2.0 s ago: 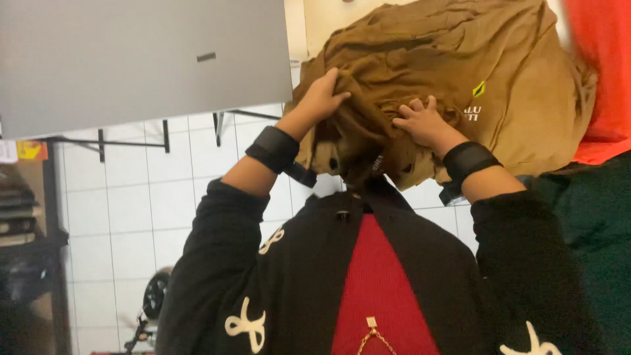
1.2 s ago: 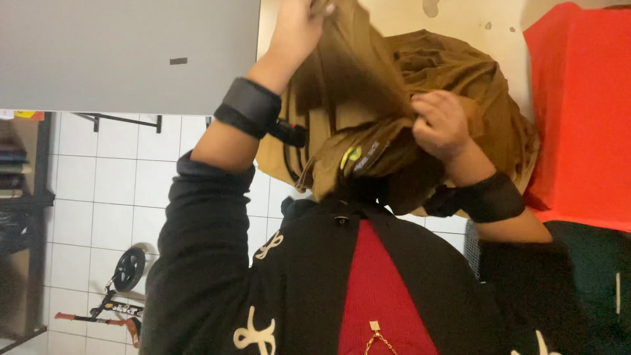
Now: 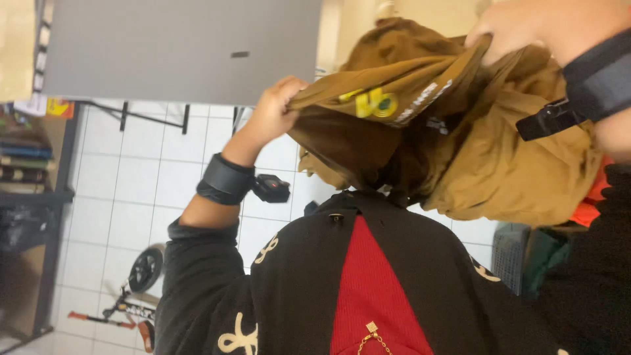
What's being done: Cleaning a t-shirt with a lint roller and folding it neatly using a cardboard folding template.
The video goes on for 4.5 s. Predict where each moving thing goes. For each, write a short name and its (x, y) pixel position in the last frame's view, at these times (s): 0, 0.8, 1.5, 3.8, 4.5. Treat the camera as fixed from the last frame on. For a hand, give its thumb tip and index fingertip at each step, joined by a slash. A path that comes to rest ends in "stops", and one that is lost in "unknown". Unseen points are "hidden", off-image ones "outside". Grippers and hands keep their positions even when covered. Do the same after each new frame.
brown long-sleeved t-shirt: (394, 118) (228, 178) (197, 177) (290, 34) (250, 66)
left hand: (298, 109)/(306, 86) (77, 153)/(74, 142) (5, 117)/outside outside (183, 165)/(178, 147)
right hand: (487, 62)/(468, 44) (345, 173)/(326, 174) (353, 130)/(322, 128) outside (344, 165)/(360, 142)

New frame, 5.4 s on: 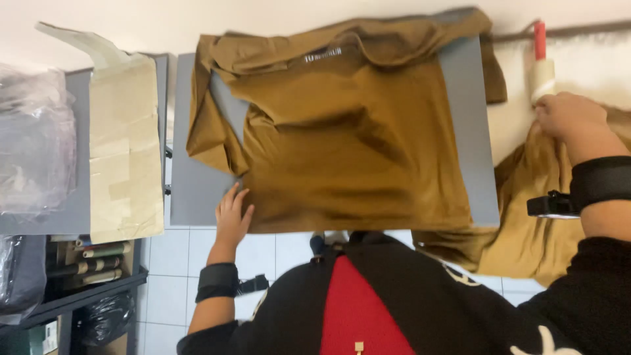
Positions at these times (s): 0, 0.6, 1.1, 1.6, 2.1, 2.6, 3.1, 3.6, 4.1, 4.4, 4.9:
lint roller with red handle: (541, 67) (560, 59) (574, 53) (483, 129) (492, 161) (445, 142) (433, 142) (403, 159) (457, 134) (380, 164) (450, 145)
left hand: (252, 207)/(248, 192) (264, 212)/(253, 196) (264, 213)/(253, 197) (258, 207)/(245, 191) (260, 201)/(251, 193) (281, 173)/(274, 161) (283, 170)/(278, 156) (285, 172)/(279, 147) (292, 177)/(273, 146) stops

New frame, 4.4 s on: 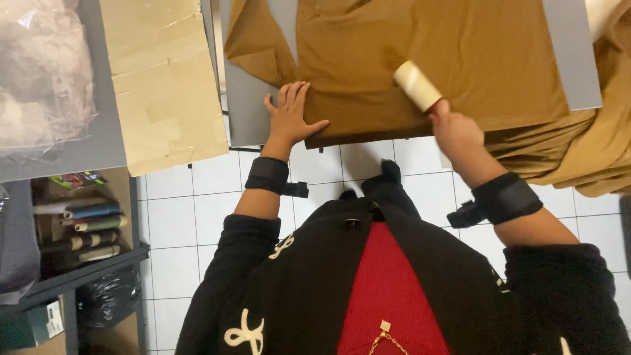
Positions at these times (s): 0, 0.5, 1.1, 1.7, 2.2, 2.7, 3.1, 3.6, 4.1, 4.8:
lint roller with red handle: (430, 101) (514, 75) (514, 70) (392, 115) (579, 68) (564, 72) (385, 111) (442, 60) (505, 56) (587, 32)
left hand: (327, 125)/(306, 86) (328, 126)/(307, 84) (328, 123)/(306, 81) (327, 126)/(307, 83) (321, 121)/(311, 99) (323, 118)/(315, 89) (325, 120)/(313, 88) (330, 125)/(308, 81) (326, 130)/(319, 88) (320, 122)/(311, 93)
right hand: (438, 112)/(451, 110) (501, 91)/(522, 86) (499, 86)/(520, 81) (401, 127)/(413, 119) (569, 72)/(601, 68) (541, 90)/(583, 81) (407, 123)/(399, 106) (441, 88)/(451, 65) (497, 79)/(514, 59) (571, 56)/(599, 33)

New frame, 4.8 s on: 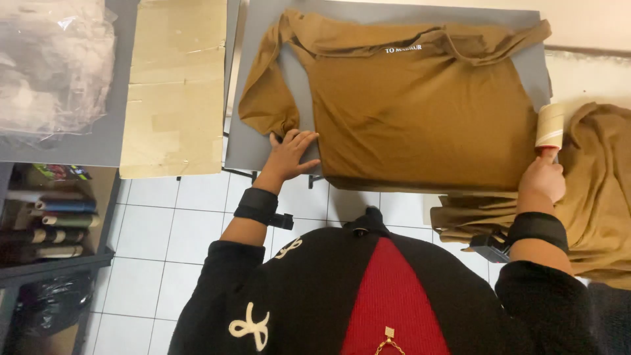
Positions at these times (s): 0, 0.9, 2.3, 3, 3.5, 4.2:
lint roller with red handle: (549, 143) (523, 137) (488, 137) (494, 160) (511, 146) (523, 130)
left hand: (319, 165)/(316, 138) (313, 173)/(308, 146) (330, 171)/(312, 121) (329, 170)/(309, 120) stops
right hand: (536, 159)/(558, 147) (515, 157)/(535, 143) (484, 162)/(498, 144) (488, 184)/(504, 168) (504, 166)/(521, 149) (516, 150)/(533, 135)

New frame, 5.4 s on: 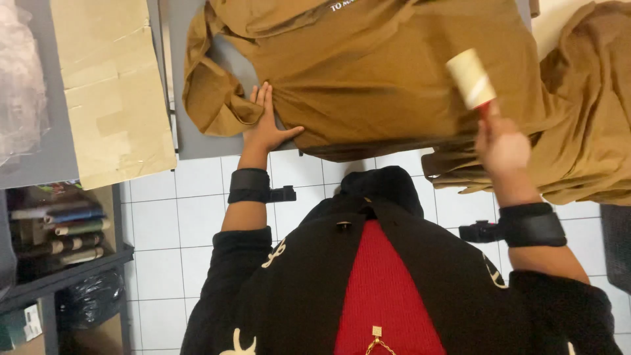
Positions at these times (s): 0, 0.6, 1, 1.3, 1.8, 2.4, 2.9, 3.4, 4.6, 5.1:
brown long-sleeved t-shirt: (389, 69) (376, 70) (383, 72) (377, 74) (364, 92) (371, 96) (355, 77) (382, 28) (358, 60) (360, 61)
lint roller with red handle: (480, 99) (529, 92) (469, 87) (477, 90) (488, 104) (473, 111) (501, 74) outside (488, 87) (469, 99)
left hand: (302, 131)/(267, 85) (296, 131)/(273, 96) (306, 141)/(306, 132) (266, 134)/(248, 104) (223, 96)/(213, 73) (336, 21)/(332, 24) outside outside (239, 149)/(221, 141) (231, 136)/(231, 107)
right hand: (483, 125)/(493, 107) (515, 121)/(530, 115) (467, 109)/(481, 92) (473, 109)/(485, 98) (486, 124)/(500, 117) (475, 130)/(481, 119) (527, 90)/(526, 82) outside (482, 111)/(496, 91) (471, 123)/(479, 99)

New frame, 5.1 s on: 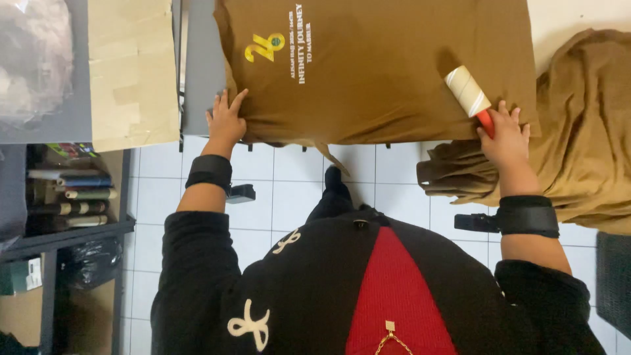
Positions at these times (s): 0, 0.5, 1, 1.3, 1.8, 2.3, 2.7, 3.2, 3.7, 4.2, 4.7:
lint roller with red handle: (478, 107) (482, 105) (493, 102) (452, 122) (514, 124) (454, 135) (555, 133) (564, 136) (373, 123) (458, 86) (423, 74)
left hand: (239, 123)/(242, 94) (230, 111)/(237, 85) (219, 112)/(217, 87) (246, 120)/(247, 101) (243, 122)/(247, 96) (245, 120)/(248, 95) (245, 120)/(249, 96) (245, 119)/(246, 94) (240, 120)/(245, 96) (237, 119)/(240, 95) (234, 118)/(236, 96)
right hand: (478, 131)/(488, 108) (478, 125)/(496, 96) (494, 127)/(510, 99) (454, 141)/(468, 120) (501, 145)/(518, 135) (456, 153)/(468, 156) (538, 150)/(562, 152) (545, 151)/(568, 155) (393, 148)/(389, 128) (450, 119)/(461, 96) (423, 108)/(427, 85)

